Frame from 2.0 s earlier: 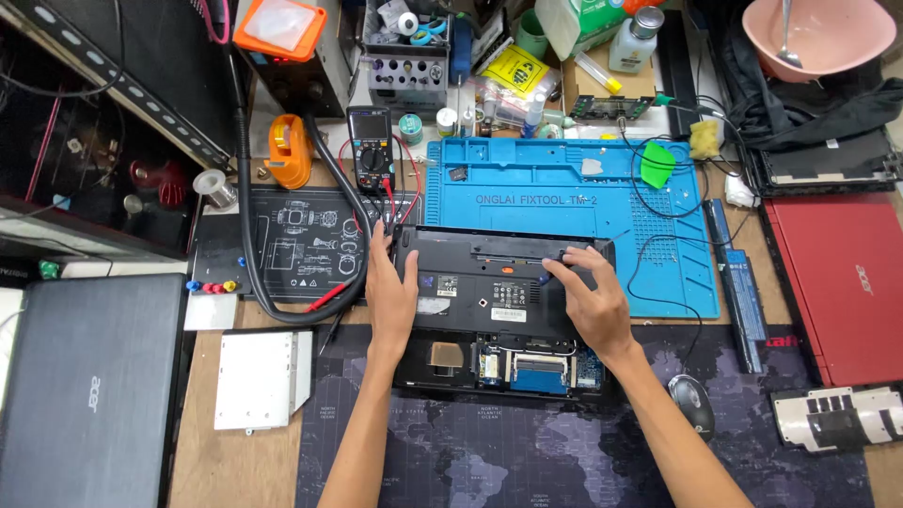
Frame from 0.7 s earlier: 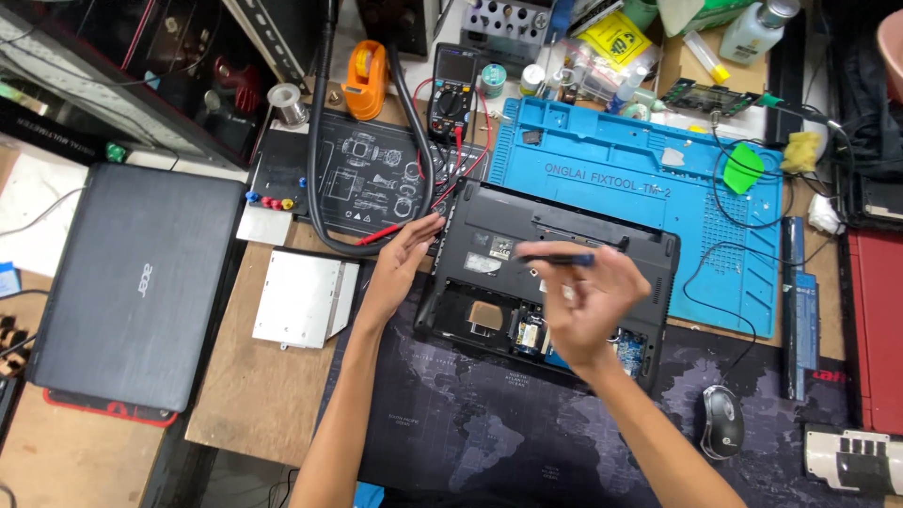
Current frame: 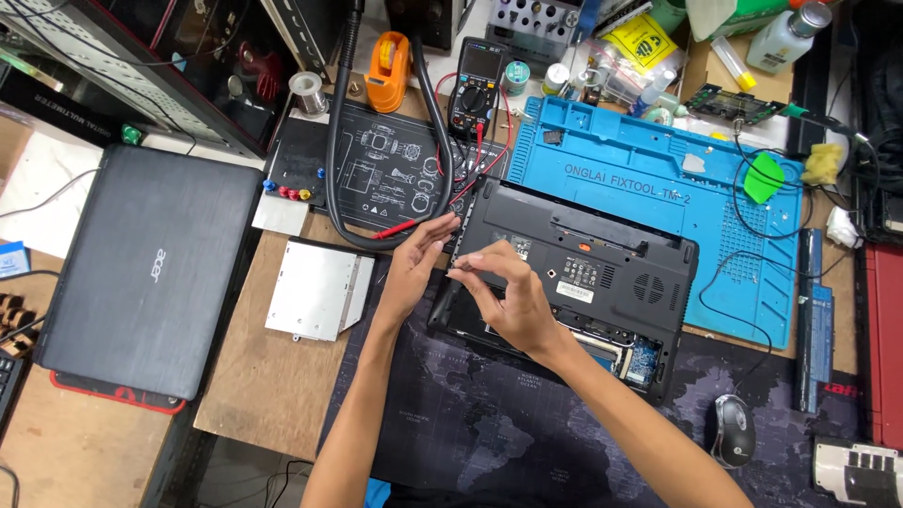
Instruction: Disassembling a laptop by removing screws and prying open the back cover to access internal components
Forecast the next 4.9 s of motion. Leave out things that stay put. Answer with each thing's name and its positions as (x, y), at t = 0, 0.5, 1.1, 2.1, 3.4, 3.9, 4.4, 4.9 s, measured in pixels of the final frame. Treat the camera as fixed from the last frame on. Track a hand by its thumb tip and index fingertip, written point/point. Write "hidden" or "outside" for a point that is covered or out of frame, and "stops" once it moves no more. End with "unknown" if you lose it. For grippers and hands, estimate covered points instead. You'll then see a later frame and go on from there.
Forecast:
black laptop with open underside: (564, 289) (570, 287) (587, 290) (602, 295) (561, 289) (559, 288) (559, 290) (538, 314)
dark blue precision screwdriver: (460, 268) (450, 305) (458, 318) (713, 264) (619, 217) (623, 208) (621, 208) (635, 247)
left hand: (442, 242)/(453, 213) (443, 242)/(456, 214) (446, 240)/(459, 215) (493, 273)/(498, 249) (535, 385)/(542, 376) (535, 384)/(540, 377) (525, 370)/(532, 368) (476, 342)/(481, 362)
right hand: (457, 274)/(474, 258) (446, 313)/(463, 292) (455, 323)/(459, 318) (699, 275)/(738, 239) (609, 221)/(623, 224) (607, 215)/(625, 225) (607, 217)/(627, 230) (620, 256)/(622, 262)

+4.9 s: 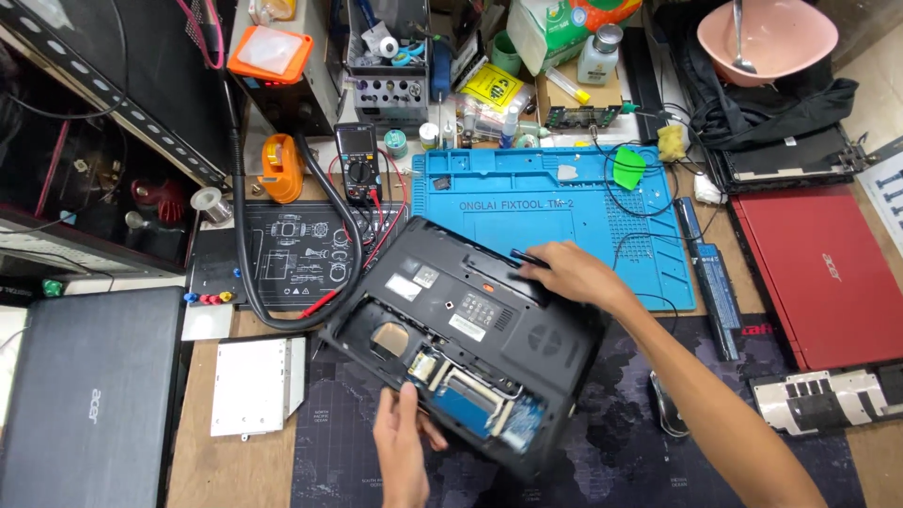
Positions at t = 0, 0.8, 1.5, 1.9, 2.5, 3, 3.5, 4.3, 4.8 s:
black laptop with open underside: (466, 343) (509, 318) stops
dark blue precision screwdriver: (529, 258) (569, 386) (545, 412) (548, 410) (560, 211) (525, 209) (518, 211) (506, 214) (493, 211)
left hand: (408, 388)/(419, 406) (445, 249)/(440, 266) (478, 242)/(480, 238) (473, 250)/(476, 239) (470, 253)/(480, 254) (477, 254)/(483, 252) stops
right hand: (516, 270)/(525, 274) (541, 390)/(556, 395) (520, 412)/(512, 413) (524, 411)/(520, 417) (542, 220)/(550, 197) (515, 218)/(537, 195) (510, 219)/(528, 196) (493, 221)/(512, 201) (482, 216)/(490, 208)

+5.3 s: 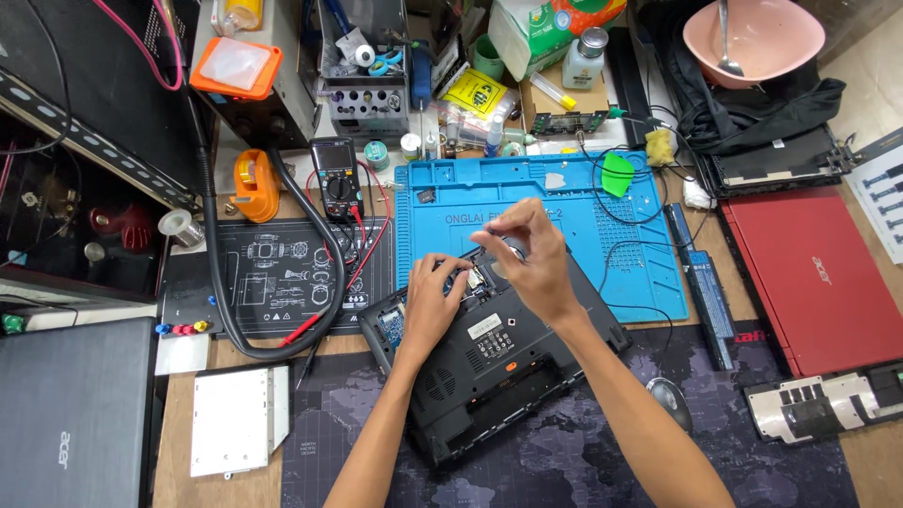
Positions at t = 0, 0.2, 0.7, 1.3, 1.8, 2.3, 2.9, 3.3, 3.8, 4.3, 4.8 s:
dark blue precision screwdriver: (487, 233) (491, 230) (485, 229) (485, 232) (487, 234) (490, 233) (489, 232) (490, 229) (516, 220) (553, 223) (546, 230)
left hand: (466, 273)/(471, 270) (464, 270)/(469, 265) (464, 272)/(466, 259) (465, 274)/(465, 260) (465, 273)/(466, 265) (465, 274)/(466, 265) (465, 273)/(467, 267) (467, 273)/(468, 268) (466, 269)/(466, 270) (459, 265)/(459, 270) (419, 213)/(414, 214)
right hand: (480, 236)/(494, 225) (475, 237)/(493, 223) (480, 230)/(494, 219) (483, 235)/(493, 225) (477, 244)/(494, 227) (479, 242)/(496, 222) (479, 243)/(498, 220) (488, 239)/(498, 213) (514, 227)/(541, 194) (567, 206)/(598, 188) (556, 216)/(581, 193)

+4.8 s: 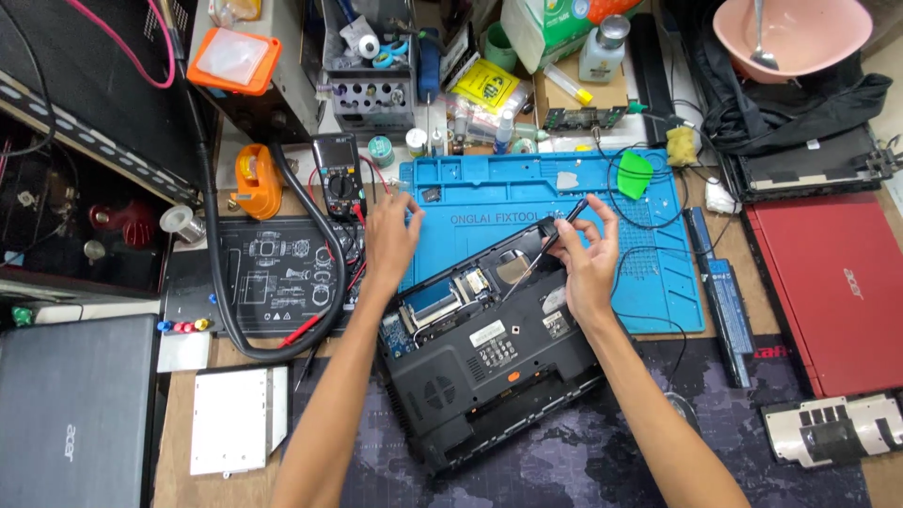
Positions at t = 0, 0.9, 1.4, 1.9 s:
dark blue precision screwdriver: (553, 237) (559, 232) (546, 226) (360, 138)
left hand: (422, 214)/(417, 216) (421, 228)/(418, 223) (440, 291)/(433, 282) (438, 290)/(428, 281)
right hand: (564, 223)/(592, 198) (564, 228)/(593, 202) (562, 217)/(597, 198) (354, 148)/(372, 137)

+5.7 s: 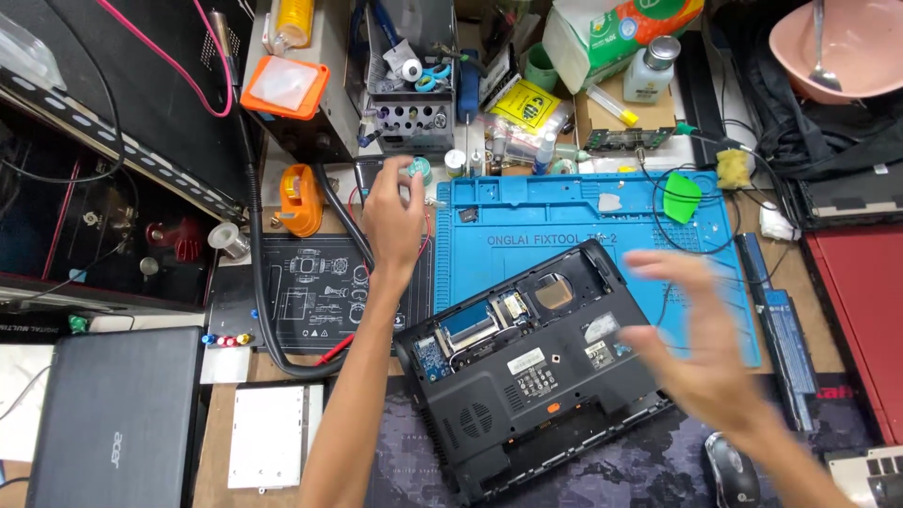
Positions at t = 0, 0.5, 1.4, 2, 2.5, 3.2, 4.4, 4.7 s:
thin black tweezers: hidden hidden (495, 301) (587, 304) (544, 293) stops
left hand: (419, 173)/(416, 164) (431, 129)/(434, 127) (515, 280)/(524, 274) (502, 300)/(503, 289) (509, 300)/(496, 283) stops
right hand: (639, 338)/(651, 274) (558, 330)/(568, 289) (571, 338)/(588, 308) (595, 320)/(593, 302) (571, 288)/(553, 287) (568, 288)/(549, 285) stops

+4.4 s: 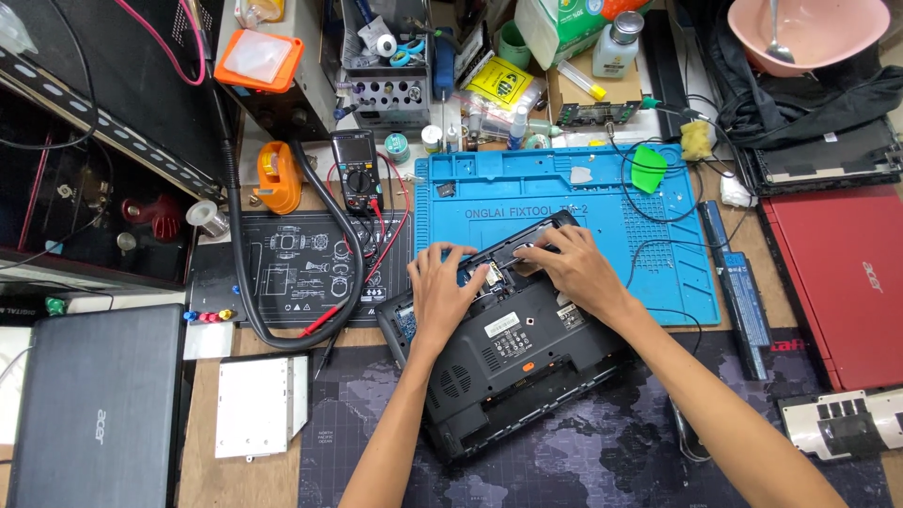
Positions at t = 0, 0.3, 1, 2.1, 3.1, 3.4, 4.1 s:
left hand: (487, 267)/(474, 258) (486, 265)/(474, 258) (485, 267)/(473, 260) (487, 280)/(499, 278) stops

